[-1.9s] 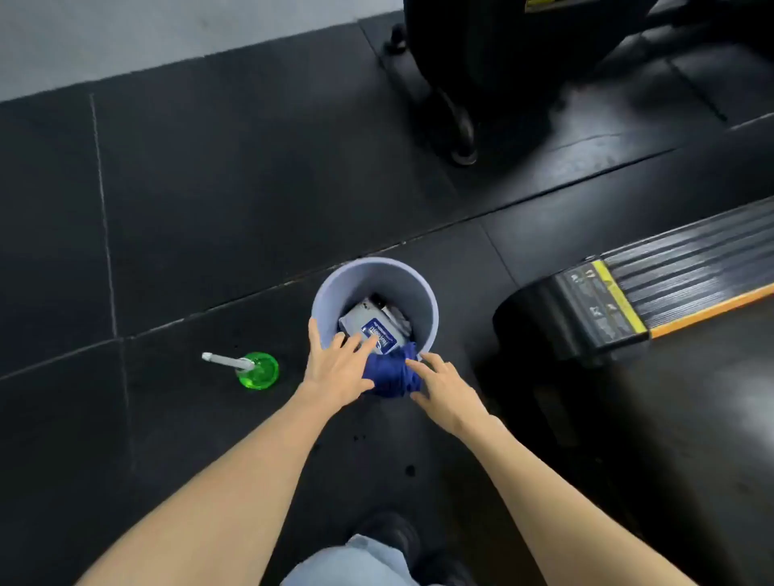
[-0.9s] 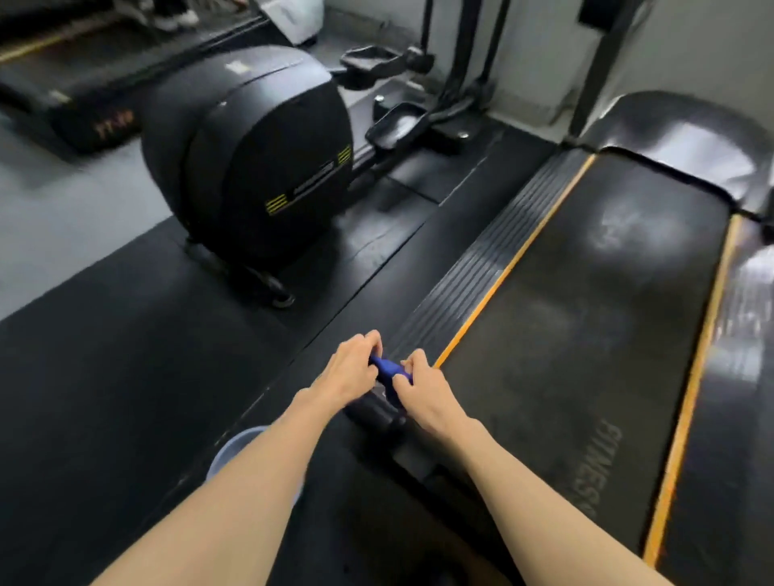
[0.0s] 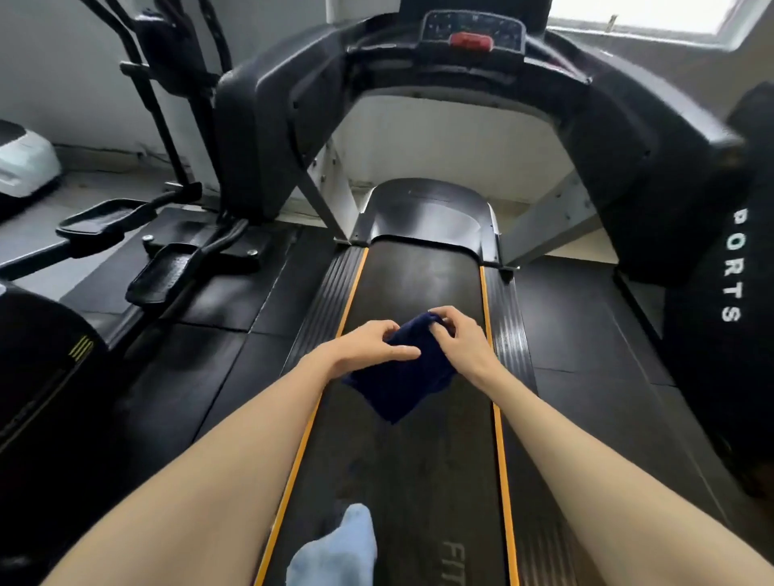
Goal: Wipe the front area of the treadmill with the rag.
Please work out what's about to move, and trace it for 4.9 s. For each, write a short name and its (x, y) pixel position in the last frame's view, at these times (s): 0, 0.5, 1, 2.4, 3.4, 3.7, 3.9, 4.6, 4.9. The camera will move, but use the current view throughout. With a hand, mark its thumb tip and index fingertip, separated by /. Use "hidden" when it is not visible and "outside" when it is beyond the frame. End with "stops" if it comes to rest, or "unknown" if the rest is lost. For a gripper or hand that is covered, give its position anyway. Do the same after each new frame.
blue rag: (400, 370) (414, 200) (444, 192) (417, 238) (421, 253) (409, 252) (381, 251) (376, 252) (381, 248)
left hand: (419, 352)/(413, 346) (415, 192)/(409, 187) (441, 172)/(431, 175) (406, 233)/(412, 233) (369, 253)/(368, 246) stops
right hand: (435, 321)/(422, 315) (426, 181)/(426, 183) (447, 176)/(452, 183) (429, 235)/(423, 233) (413, 250)/(418, 242) (403, 251)/(407, 248) (381, 254)/(375, 248) stops

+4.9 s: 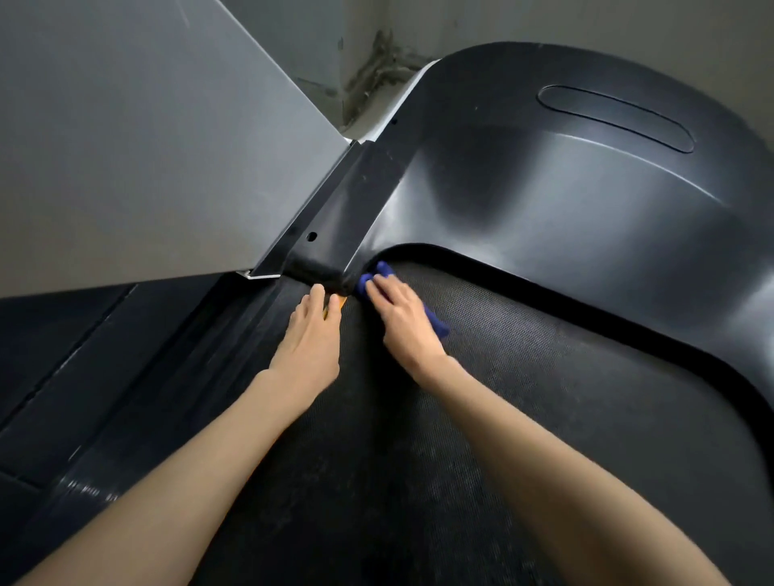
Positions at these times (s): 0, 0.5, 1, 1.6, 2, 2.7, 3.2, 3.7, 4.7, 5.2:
blue rag: (397, 297) (374, 331) (430, 313) (337, 370) (405, 377) (486, 354) (489, 329) (421, 414) (465, 392) (426, 402)
left hand: (322, 344)/(332, 284) (302, 357)/(317, 291) (298, 363)/(310, 306) (300, 370)/(312, 313) (322, 363)/(317, 341) (328, 367)/(310, 334) (321, 366)/(307, 325) (319, 378)/(307, 319) (282, 404)/(297, 350) (286, 407)/(296, 345)
right hand: (396, 328)/(378, 290) (413, 353)/(371, 328) (423, 341)/(418, 296) (363, 391)/(331, 364) (407, 409)/(387, 367) (509, 395)/(480, 351) (501, 354)/(481, 312) (427, 447)/(405, 401) (463, 428)/(456, 380) (429, 463)/(417, 403)

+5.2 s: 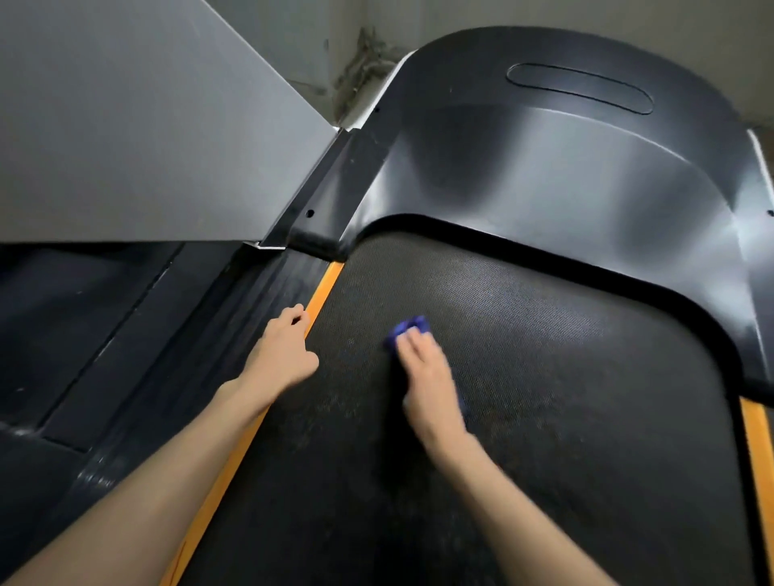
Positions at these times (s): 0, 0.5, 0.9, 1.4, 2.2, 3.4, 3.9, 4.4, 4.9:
blue rag: (417, 346) (412, 372) (425, 331) (391, 309) (400, 263) (416, 303) (438, 335) (531, 346) (529, 366)
left hand: (297, 352)/(302, 303) (282, 359)/(303, 304) (282, 360)/(303, 303) (282, 360)/(303, 301) (286, 361)/(304, 297) (263, 384)/(283, 329) (265, 387)/(283, 331) (308, 377)/(315, 339) (453, 357)/(465, 323)
right hand: (423, 394)/(410, 348) (447, 415)/(407, 373) (462, 352)/(425, 326) (408, 327)/(382, 305) (394, 285)/(386, 256) (415, 332)/(403, 286) (432, 368)/(428, 318) (526, 381)/(523, 337) (519, 372)/(529, 331)

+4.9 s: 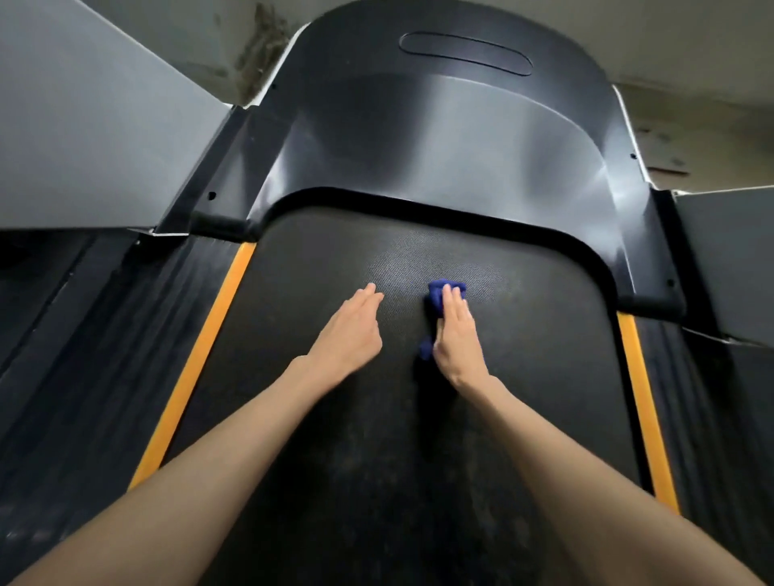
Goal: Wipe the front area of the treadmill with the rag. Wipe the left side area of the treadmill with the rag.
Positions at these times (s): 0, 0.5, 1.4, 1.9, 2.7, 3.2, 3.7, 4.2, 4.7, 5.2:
blue rag: (444, 314) (443, 308) (528, 267) (569, 278) (574, 316) (550, 298) (546, 320) (549, 309) (541, 322) (558, 337)
left hand: (369, 315)/(378, 283) (468, 320)/(455, 285) (525, 273)/(540, 256) (567, 296)/(584, 279) (567, 332)/(584, 338) (547, 310)/(528, 280) (530, 301)/(551, 284) (531, 316)/(536, 296) (526, 321)/(508, 313) (544, 366)/(578, 357)
right hand: (435, 322)/(441, 283) (534, 314)/(534, 294) (627, 351)/(645, 312) (630, 349)/(640, 316) (631, 351)/(643, 317) (629, 347)/(643, 315) (555, 320)/(554, 293) (594, 279)/(594, 283) (589, 295)/(592, 295) (637, 344)/(653, 316)

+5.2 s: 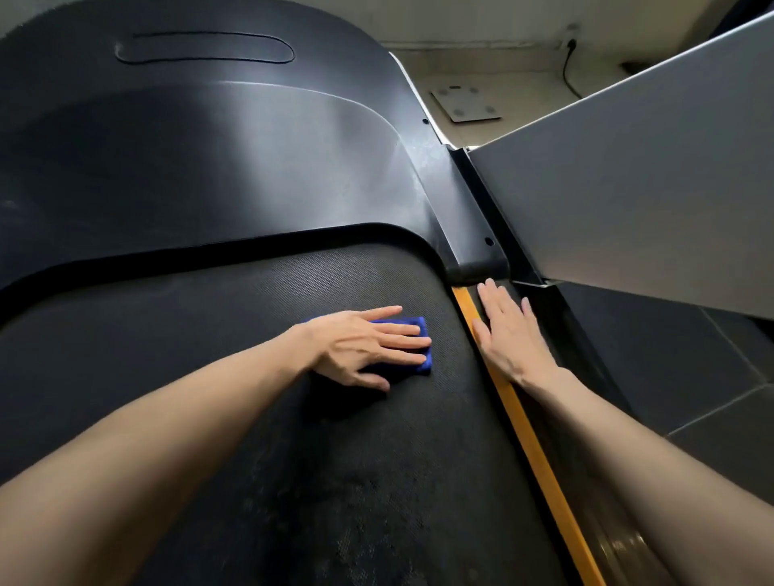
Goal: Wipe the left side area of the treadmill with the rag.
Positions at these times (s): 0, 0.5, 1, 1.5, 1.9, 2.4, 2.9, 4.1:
blue rag: (399, 342) (365, 270) (388, 277) (409, 343) (424, 384) (416, 376) (397, 370) (311, 331)
left hand: (393, 381)/(427, 354) (356, 271)/(380, 244) (395, 282)/(411, 277) (424, 356)/(435, 355) (443, 404)/(450, 397) (436, 396)/(446, 387) (426, 384)/(446, 364) (320, 340)/(342, 304)

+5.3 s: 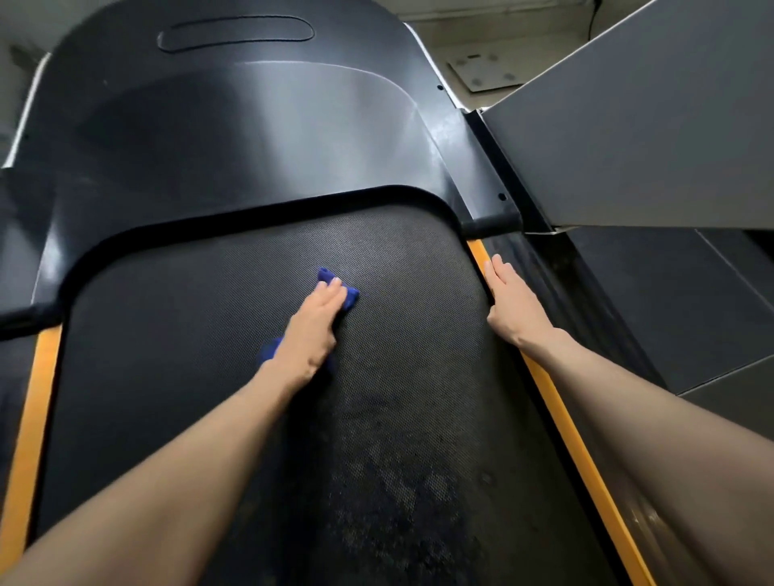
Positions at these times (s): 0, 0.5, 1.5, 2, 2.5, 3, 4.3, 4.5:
blue rag: (317, 317) (303, 319) (309, 361) (326, 336) (293, 340) (179, 383) (182, 339) (124, 424)
left hand: (318, 324)/(337, 287) (308, 325)/(327, 290) (256, 323)/(271, 312) (92, 436)/(115, 402) (17, 504)/outside outside outside outside
right hand: (503, 305)/(493, 255) (500, 309)/(492, 256) (333, 323)/(332, 292) (319, 353)/(322, 312) (290, 366)/(279, 320) (198, 407)/(157, 378) (190, 359)/(152, 322) (132, 462)/(86, 427)

